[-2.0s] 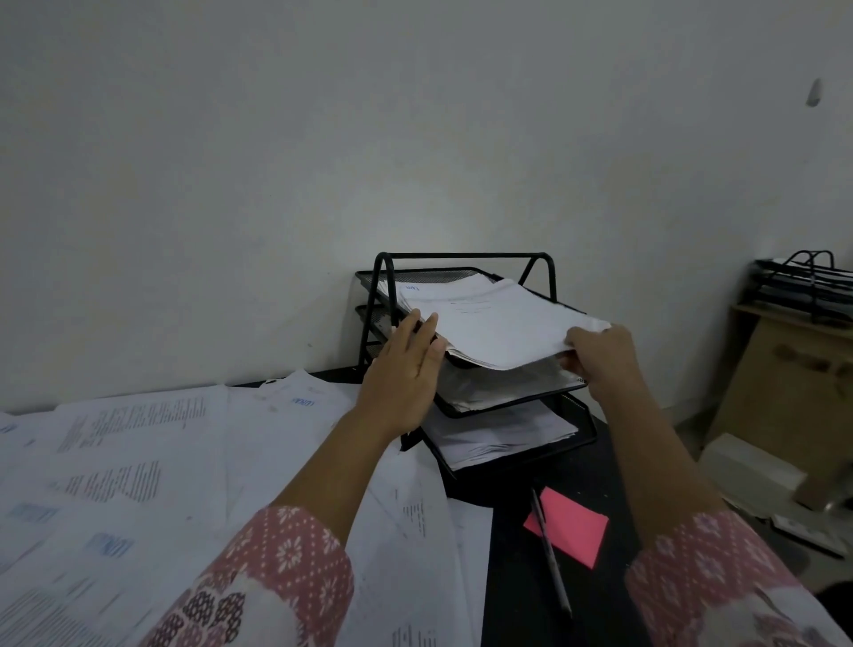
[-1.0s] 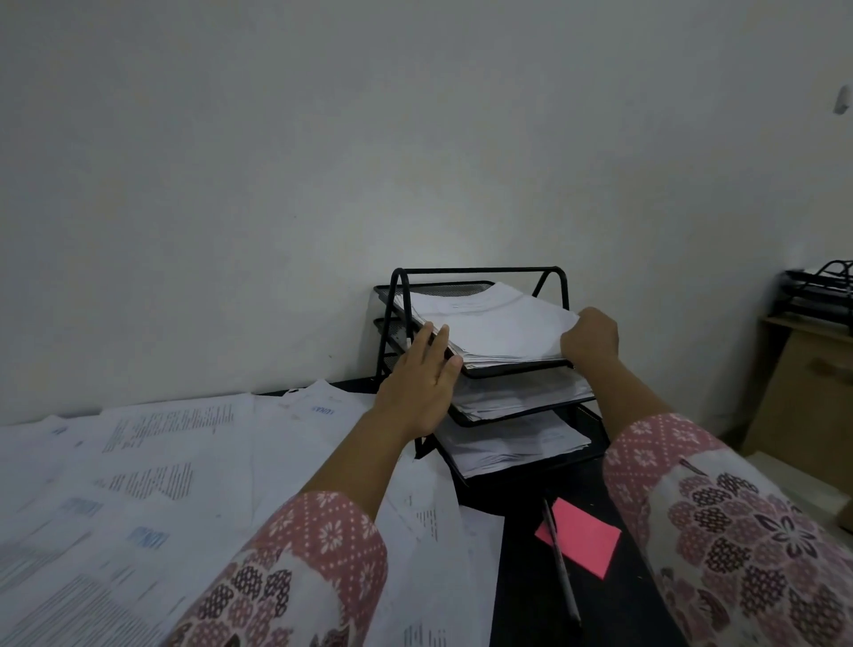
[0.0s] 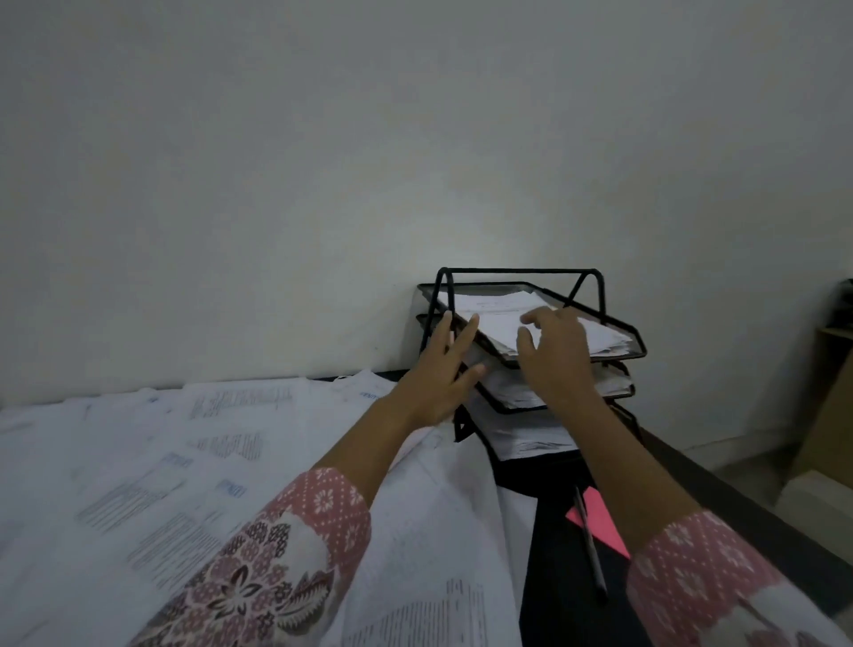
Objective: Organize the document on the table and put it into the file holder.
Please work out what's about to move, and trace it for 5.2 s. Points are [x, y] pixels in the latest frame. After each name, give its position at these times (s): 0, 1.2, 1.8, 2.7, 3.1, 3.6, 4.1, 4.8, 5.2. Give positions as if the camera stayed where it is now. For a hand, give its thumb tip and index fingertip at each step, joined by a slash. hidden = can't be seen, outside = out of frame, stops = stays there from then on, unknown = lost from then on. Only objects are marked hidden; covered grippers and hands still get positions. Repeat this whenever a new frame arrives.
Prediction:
stack of printed papers with blue stamp: [180, 544] [240, 580] [216, 518] [71, 459] [104, 464] [124, 467] [119, 459] [140, 472] [216, 497]
left hand: [484, 362]/[474, 316] [178, 518]/[151, 481] [61, 477]/[70, 471] outside outside outside outside outside [66, 517]/[73, 484]
right hand: [525, 326]/[526, 316] [301, 467]/[306, 453] [264, 476]/[270, 465] [212, 543]/[286, 475] [282, 450]/[309, 431] [249, 478]/[291, 447] [285, 442]/[305, 440] [235, 530]/[255, 516] [269, 457]/[275, 465]

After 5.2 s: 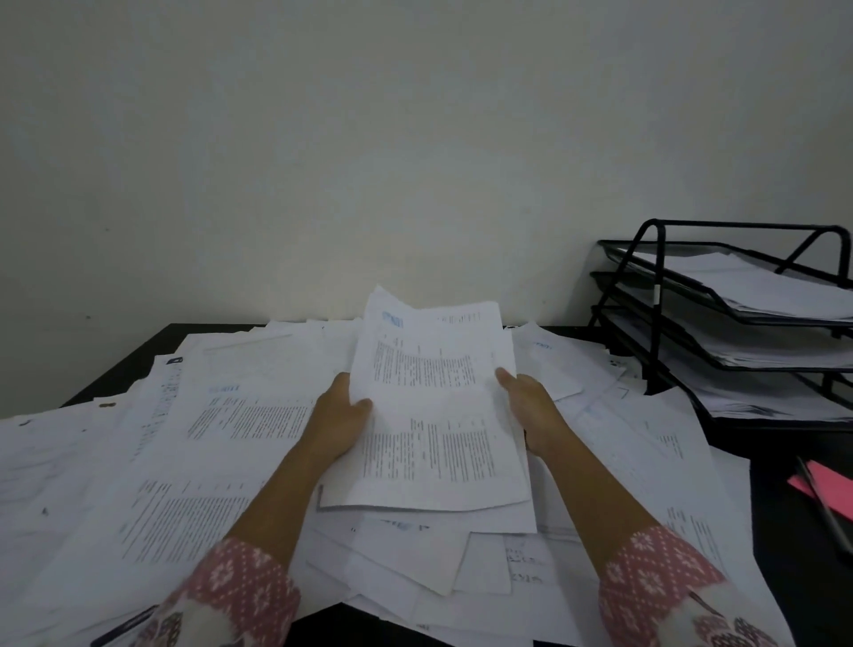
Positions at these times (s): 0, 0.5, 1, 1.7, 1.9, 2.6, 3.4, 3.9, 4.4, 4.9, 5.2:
stack of printed papers with blue stamp: [426, 407] [463, 370] [486, 330] [513, 369] [545, 401] [672, 405] [711, 355] [715, 341] [719, 341] [731, 338] [731, 338]
thick stack of printed papers with blue stamp: hidden hidden hidden hidden hidden [385, 440] [385, 440] [385, 440] [385, 440] [385, 440] [424, 457]
left hand: [363, 394]/[358, 373] [418, 346]/[405, 340] [446, 284]/[423, 272] [494, 306]/[479, 298] [528, 346]/[514, 330] [637, 401]/[646, 383] [726, 374]/[717, 352] [750, 368]/[716, 350] [743, 363]/[730, 356] [519, 388]/[514, 383] [392, 410]/[395, 399]
right hand: [496, 376]/[493, 385] [524, 341]/[526, 320] [565, 290]/[581, 275] [642, 290]/[634, 287] [677, 343]/[665, 337] [838, 383]/[832, 389] outside [849, 360]/outside [812, 361]/[813, 351] [568, 383]/[570, 381] [495, 416]/[507, 421]

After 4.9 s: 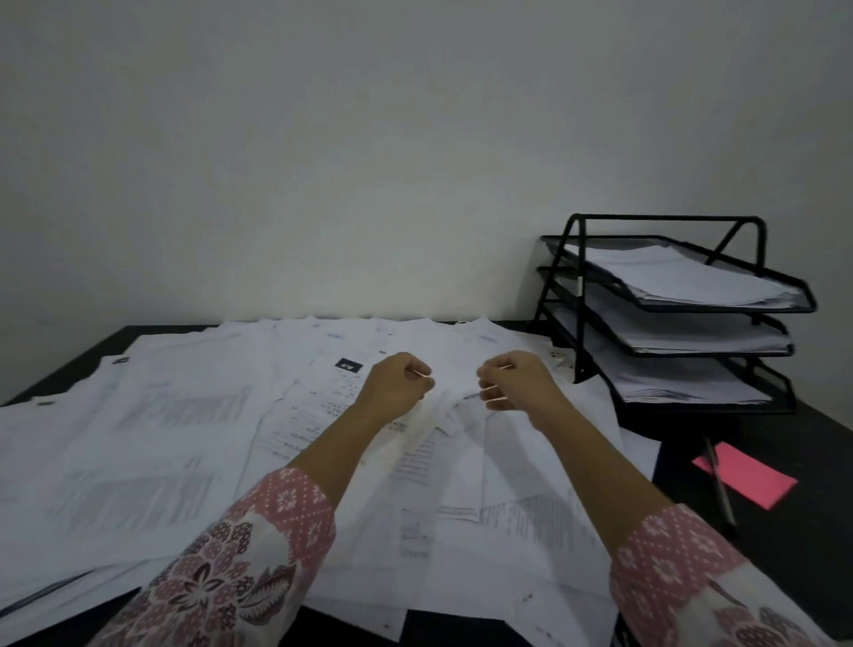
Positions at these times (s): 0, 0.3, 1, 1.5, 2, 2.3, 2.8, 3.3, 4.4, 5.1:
thick stack of printed papers with blue stamp: [313, 427] [353, 448] [344, 437] [365, 446] [343, 454] [318, 452] [350, 440] [364, 447] [384, 304] [383, 302]
left hand: [432, 379]/[429, 373] [313, 403]/[318, 392] [243, 407]/[243, 416] [324, 404]/[318, 414] [320, 375]/[314, 373] [232, 391]/[192, 386] [247, 387]/[234, 363] [283, 372]/[285, 357] [333, 271]/[310, 265] [312, 232]/[298, 223]
right hand: [478, 372]/[482, 370] [412, 406]/[424, 411] [411, 397]/[428, 367] [420, 397]/[428, 373] [407, 381]/[415, 382] [399, 388]/[409, 367] [394, 369]/[415, 357] [402, 383]/[408, 379] [447, 260]/[461, 236] [455, 228]/[467, 212]

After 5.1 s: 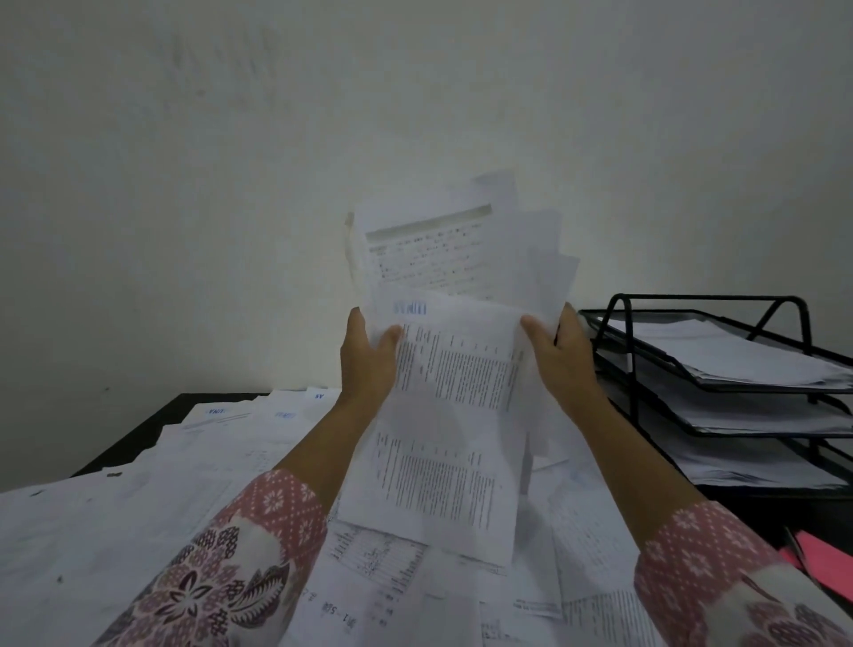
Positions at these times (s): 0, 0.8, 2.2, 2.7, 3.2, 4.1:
thick stack of printed papers with blue stamp: [450, 380] [445, 396] [469, 379] [629, 368] [768, 410] [849, 380]
left hand: [394, 318]/[379, 308] [397, 319]/[375, 310] [403, 369]/[395, 364] [543, 355]/[523, 343] [636, 402]/[638, 382] [693, 393]/[714, 383]
right hand: [525, 315]/[534, 300] [514, 329]/[534, 312] [535, 367]/[534, 368] [684, 354]/[680, 338] [807, 412]/[799, 411] outside

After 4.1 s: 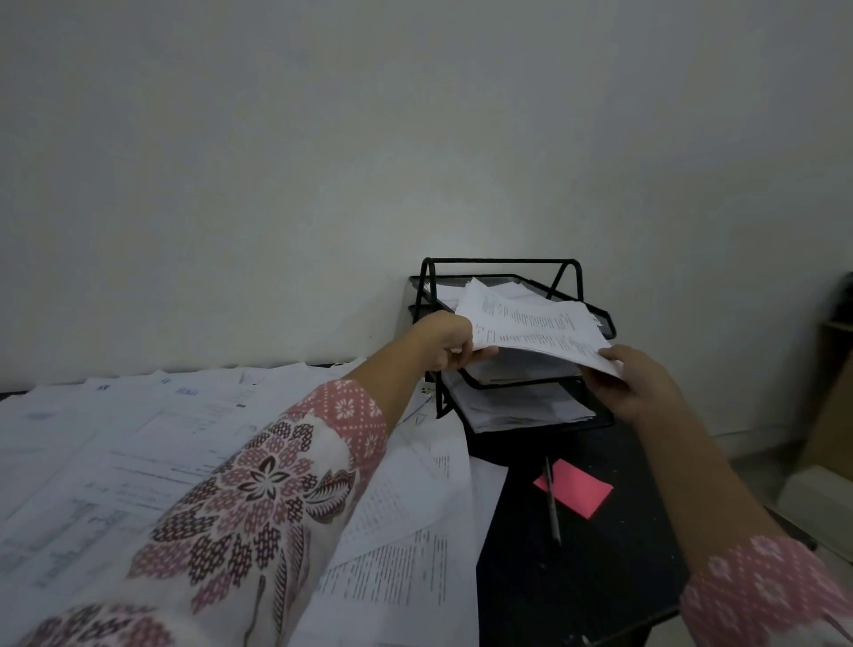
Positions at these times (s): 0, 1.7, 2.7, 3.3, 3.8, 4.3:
thick stack of printed papers with blue stamp: [533, 327] [480, 308] [283, 307] stops
bunch of papers with printed tables: hidden [103, 538] [132, 553] [137, 502] [150, 524] [136, 520]
left hand: [460, 349]/[480, 338] [371, 450]/[368, 432] [95, 477]/[73, 458] [4, 487]/[1, 502] [122, 462]/[113, 477] [125, 445]/[122, 448]
right hand: [594, 353]/[594, 354] [529, 322]/[544, 318] [206, 475]/[266, 438] [257, 437]/[269, 427] [249, 434]/[278, 419] [253, 434]/[255, 432]

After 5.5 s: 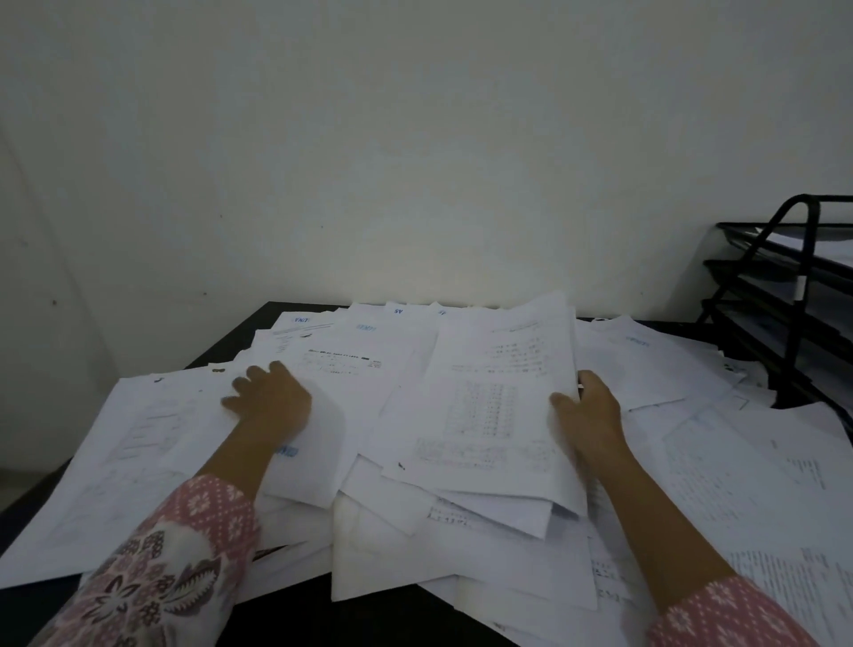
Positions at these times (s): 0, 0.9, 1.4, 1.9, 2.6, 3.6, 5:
bunch of papers with printed tables: [486, 407] [470, 409] [433, 408] [426, 394] [369, 393] [408, 373] [413, 372]
left hand: [297, 380]/[272, 373] [283, 401]/[239, 382] [332, 378]/[338, 371] [374, 385]/[342, 348] [318, 389]/[293, 356] [350, 360]/[342, 346] [359, 360]/[342, 341]
right hand: [561, 391]/[561, 382] [547, 392]/[546, 379] [509, 379]/[509, 372] [533, 370]/[540, 396] [469, 396]/[505, 378] [505, 361]/[552, 349] [491, 341]/[528, 313]

